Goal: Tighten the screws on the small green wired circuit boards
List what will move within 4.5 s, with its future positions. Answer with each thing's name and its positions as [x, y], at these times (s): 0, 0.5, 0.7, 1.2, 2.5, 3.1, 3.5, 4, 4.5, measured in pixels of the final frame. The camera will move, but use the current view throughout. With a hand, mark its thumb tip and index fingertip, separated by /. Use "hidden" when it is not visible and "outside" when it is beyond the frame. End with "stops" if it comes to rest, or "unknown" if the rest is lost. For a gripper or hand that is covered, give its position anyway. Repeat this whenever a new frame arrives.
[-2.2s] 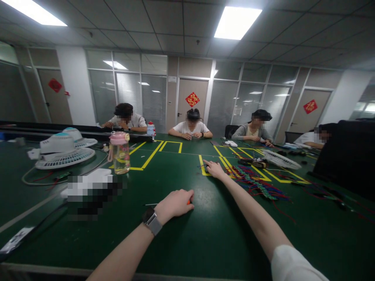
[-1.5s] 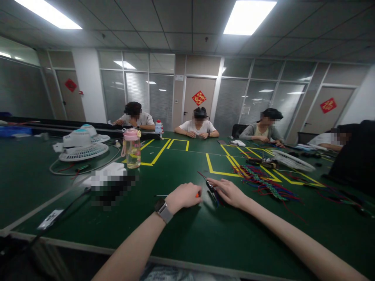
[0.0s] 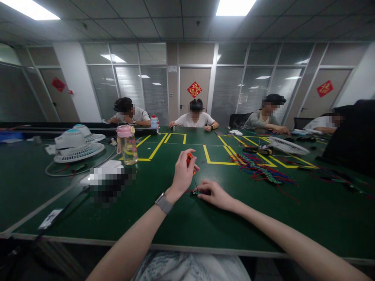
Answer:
orange and black screwdriver: [192, 168] [192, 169] [192, 168] [200, 169] stops
left hand: [195, 157]/[196, 153] [196, 158]/[197, 154] [197, 158]/[197, 154] [206, 162]/[208, 153] [204, 157]/[213, 153] [207, 157]/[211, 154] [205, 156]/[209, 151] [205, 158]/[208, 154] [208, 161]/[209, 156]

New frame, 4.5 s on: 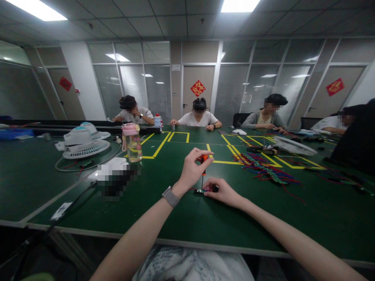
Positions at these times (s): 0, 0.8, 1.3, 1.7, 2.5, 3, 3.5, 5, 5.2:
left hand: [213, 159]/[214, 154] [212, 159]/[213, 155] [211, 157]/[215, 154] [208, 155]/[214, 153] [209, 156]/[215, 153] [207, 155]/[213, 151] [208, 156]/[214, 150] [213, 159]/[214, 154] [205, 154]/[213, 148]

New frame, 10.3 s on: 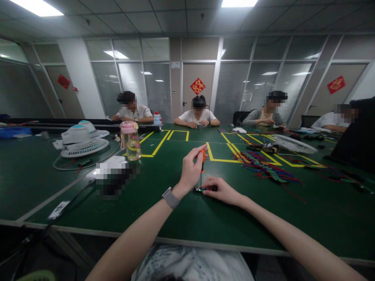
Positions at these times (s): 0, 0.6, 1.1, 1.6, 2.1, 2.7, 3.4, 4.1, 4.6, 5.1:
left hand: [203, 152]/[209, 145] [209, 154]/[211, 153] [207, 153]/[210, 151] [205, 152]/[212, 149] [204, 152]/[211, 147] [202, 152]/[209, 147] [208, 155]/[211, 152] [203, 152]/[210, 147] [203, 153]/[210, 146] [203, 153]/[208, 145]

